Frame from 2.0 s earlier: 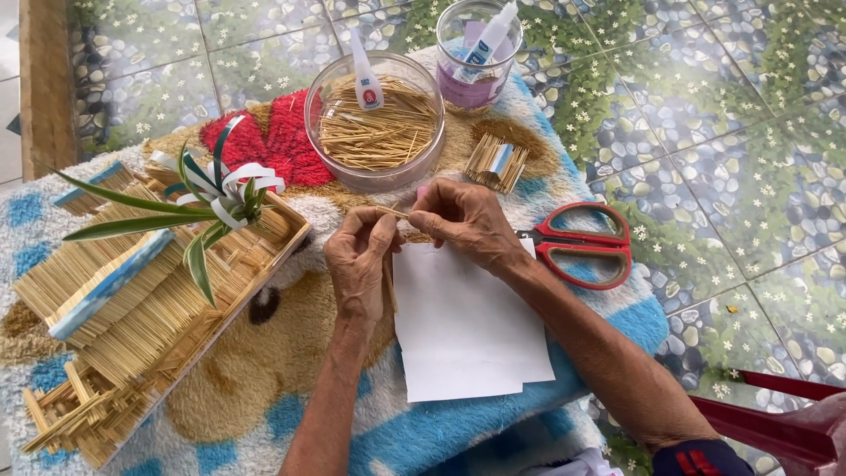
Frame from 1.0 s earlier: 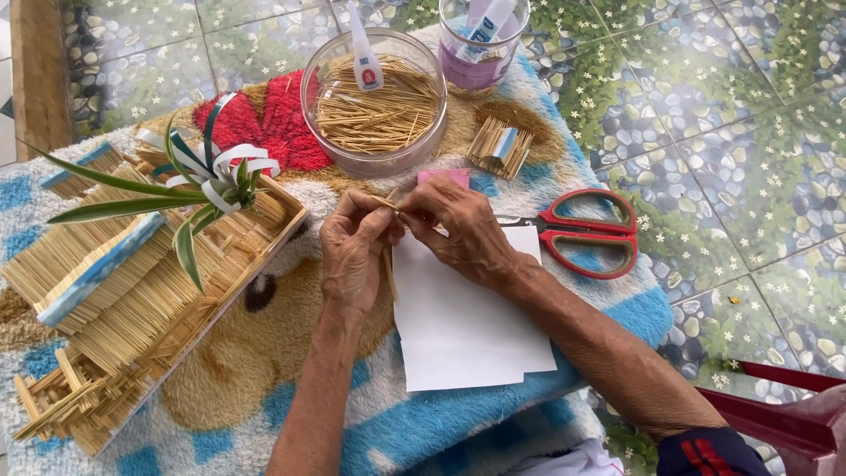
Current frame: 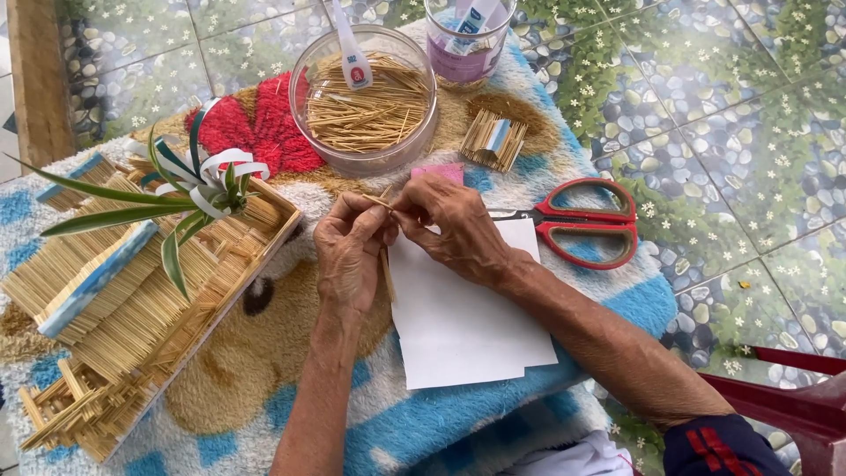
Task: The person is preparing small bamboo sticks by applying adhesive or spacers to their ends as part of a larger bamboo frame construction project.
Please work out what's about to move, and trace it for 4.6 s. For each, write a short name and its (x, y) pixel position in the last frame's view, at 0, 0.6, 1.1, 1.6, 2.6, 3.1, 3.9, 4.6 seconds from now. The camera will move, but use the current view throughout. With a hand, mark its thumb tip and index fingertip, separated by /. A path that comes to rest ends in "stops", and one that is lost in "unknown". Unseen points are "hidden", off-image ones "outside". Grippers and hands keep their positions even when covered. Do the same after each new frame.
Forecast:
thin bamboo sticks (small bunch): (381, 202) (382, 198) (377, 206) (380, 201) (384, 199) (381, 201) (384, 200) (400, 200)
left hand: (385, 206)/(377, 209) (382, 205)/(380, 207) (383, 213)/(372, 212) (382, 207)/(375, 211) (389, 205)/(385, 206) (388, 201)/(382, 207) (368, 197)/(377, 193) (392, 201)/(392, 196)
right hand: (395, 214)/(395, 212) (394, 214)/(401, 214) (393, 220)/(390, 217) (393, 218)/(393, 213) (394, 212)/(398, 212) (395, 212)/(396, 212) (401, 202)/(402, 200) (425, 163)/(422, 161)

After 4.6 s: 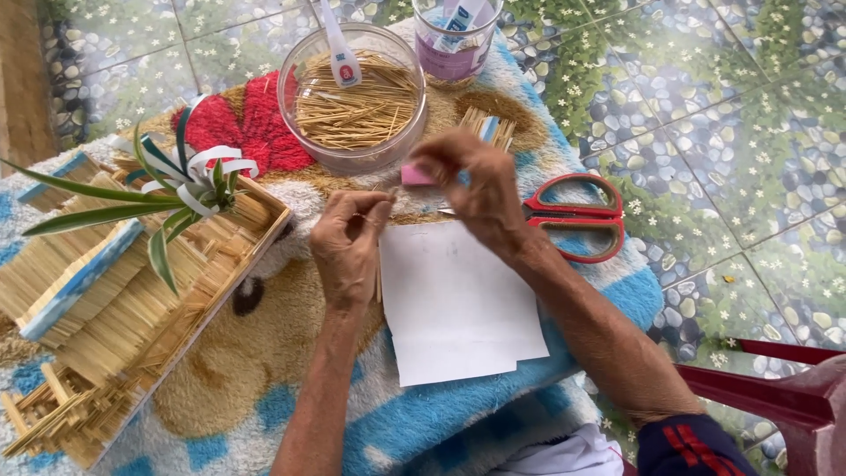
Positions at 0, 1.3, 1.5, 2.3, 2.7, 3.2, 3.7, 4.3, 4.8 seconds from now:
thin bamboo sticks (small bunch): (391, 197) (377, 198) (373, 199) (368, 200) (388, 197) (381, 193) (390, 205) (391, 210) (382, 192)
small pink block: (419, 175) (393, 173) (407, 154) (402, 171) (408, 160) (415, 148) (395, 171) (405, 162) (417, 152)
left hand: (383, 198)/(383, 193) (377, 197)/(376, 191) (377, 200)/(373, 186) (368, 199)/(360, 197) (395, 207)/(393, 196) (380, 207)/(379, 181) (387, 210)/(388, 193) (398, 212)/(397, 190) (388, 209)/(384, 181)
right hand: (416, 160)/(412, 158) (400, 182)/(383, 163) (412, 172)/(404, 140) (408, 178)/(397, 167) (413, 165)/(403, 148) (425, 163)/(420, 137) (403, 179)/(392, 165) (417, 168)/(402, 158) (421, 167)/(416, 139)

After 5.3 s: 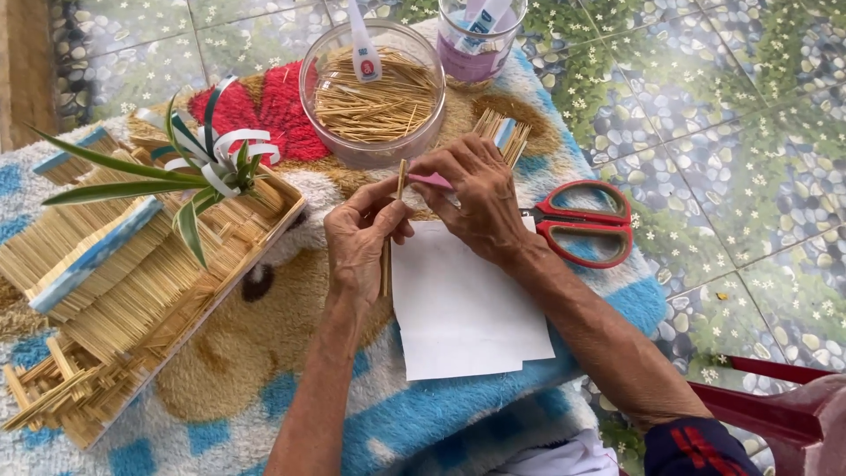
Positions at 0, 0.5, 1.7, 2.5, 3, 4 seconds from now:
small pink block: (430, 180) (416, 168) stops
left hand: (406, 202)/(402, 177) (413, 210)/(409, 184) (409, 198)/(408, 185) (413, 195)/(411, 186) (418, 195)/(415, 191) (398, 196)/(396, 184)
right hand: (415, 185)/(413, 170) (416, 182)/(416, 184) (408, 183)/(413, 177) (413, 178)/(411, 176) (418, 182)/(420, 177) (429, 168)/(427, 161)

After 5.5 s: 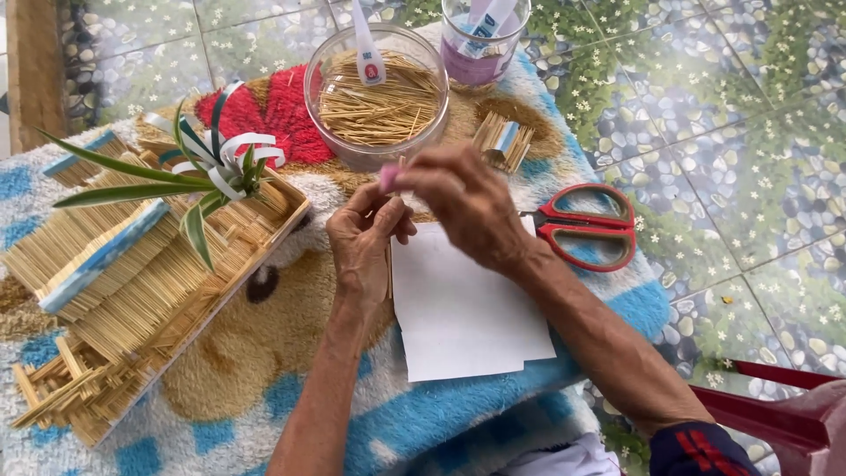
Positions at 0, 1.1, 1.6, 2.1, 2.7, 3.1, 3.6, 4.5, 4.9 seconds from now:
thin bamboo sticks (small bunch): (395, 197) (389, 188) (412, 190) (415, 194) (394, 185) (398, 189) (396, 189) stops
small pink block: (397, 177) (435, 174) (421, 172) (421, 172) (431, 162) (426, 165) (429, 159) (397, 191) (421, 164)
left hand: (401, 199)/(401, 182) (403, 200)/(394, 185) (425, 206)/(412, 176) (414, 206)/(412, 177) (405, 199)/(393, 171) (406, 206)/(398, 177) (405, 208)/(396, 171) (408, 209)/(400, 175) (400, 206)/(393, 171)
right hand: (414, 189)/(392, 185) (436, 183)/(433, 164) (412, 191)/(419, 191) (422, 190)/(422, 189) (438, 177)/(433, 150) (432, 173)/(416, 160) (439, 173)/(427, 155) (413, 201)/(391, 187) (428, 178)/(412, 155)

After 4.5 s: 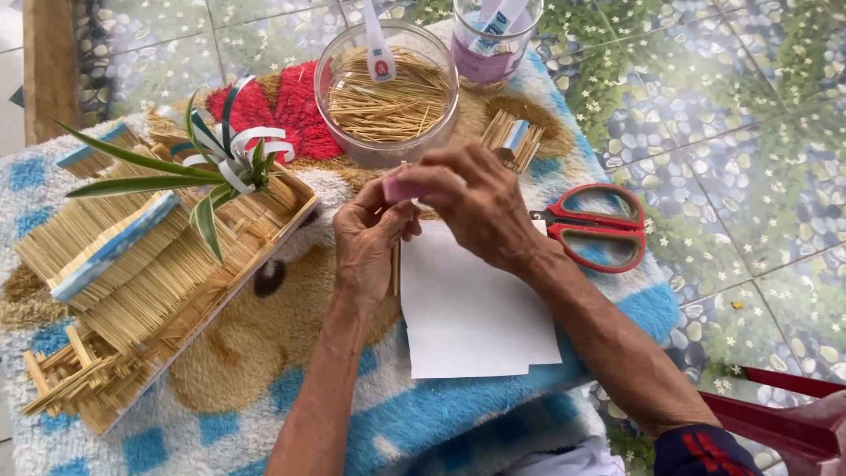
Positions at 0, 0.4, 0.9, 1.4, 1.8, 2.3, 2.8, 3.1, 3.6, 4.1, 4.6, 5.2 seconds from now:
thin bamboo sticks (small bunch): (400, 184) (399, 182) (424, 194) (426, 191) (426, 191) (424, 192) (425, 189) (425, 193) (429, 188) (423, 187) stops
small pink block: (404, 188) (429, 157) (427, 167) stops
left hand: (414, 207)/(407, 173) (406, 204)/(400, 169) (430, 202)/(427, 190) (424, 193)/(419, 196) (418, 191)/(418, 192) (418, 193)/(418, 197) (415, 191)/(417, 194) (417, 192)/(417, 197) (414, 189)/(416, 197) (400, 184)/(415, 185) (410, 192)/(412, 188) (410, 200)/(410, 197)
right hand: (419, 199)/(399, 184) (435, 176)/(419, 152) (433, 185)/(433, 176) (433, 182)/(434, 173) (440, 181)/(436, 176) (438, 188)/(436, 180) (438, 181)/(437, 170) (440, 185)/(438, 181) (455, 174)/(442, 175) (438, 180)/(439, 174) stops

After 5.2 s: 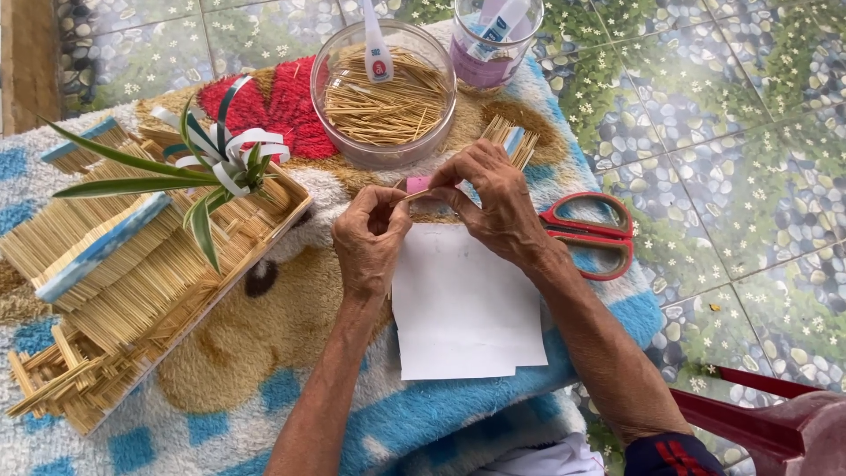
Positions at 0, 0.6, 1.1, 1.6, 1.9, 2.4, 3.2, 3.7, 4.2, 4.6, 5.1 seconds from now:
left hand: (405, 203)/(405, 200) (408, 199)/(413, 198) (407, 202)/(411, 199) (402, 196)/(403, 184) (411, 195)/(408, 192) (420, 197)/(414, 200) (420, 204)/(422, 205) (411, 203)/(413, 195) (415, 203)/(415, 200) (415, 206)/(417, 202) (409, 202)/(411, 199)
right hand: (432, 189)/(433, 185) (441, 178)/(442, 172) (432, 179)/(422, 155) (417, 195)/(422, 192) (410, 205)/(415, 202) (421, 191)/(420, 162) (436, 192)/(429, 182) (425, 193)/(423, 188) stops

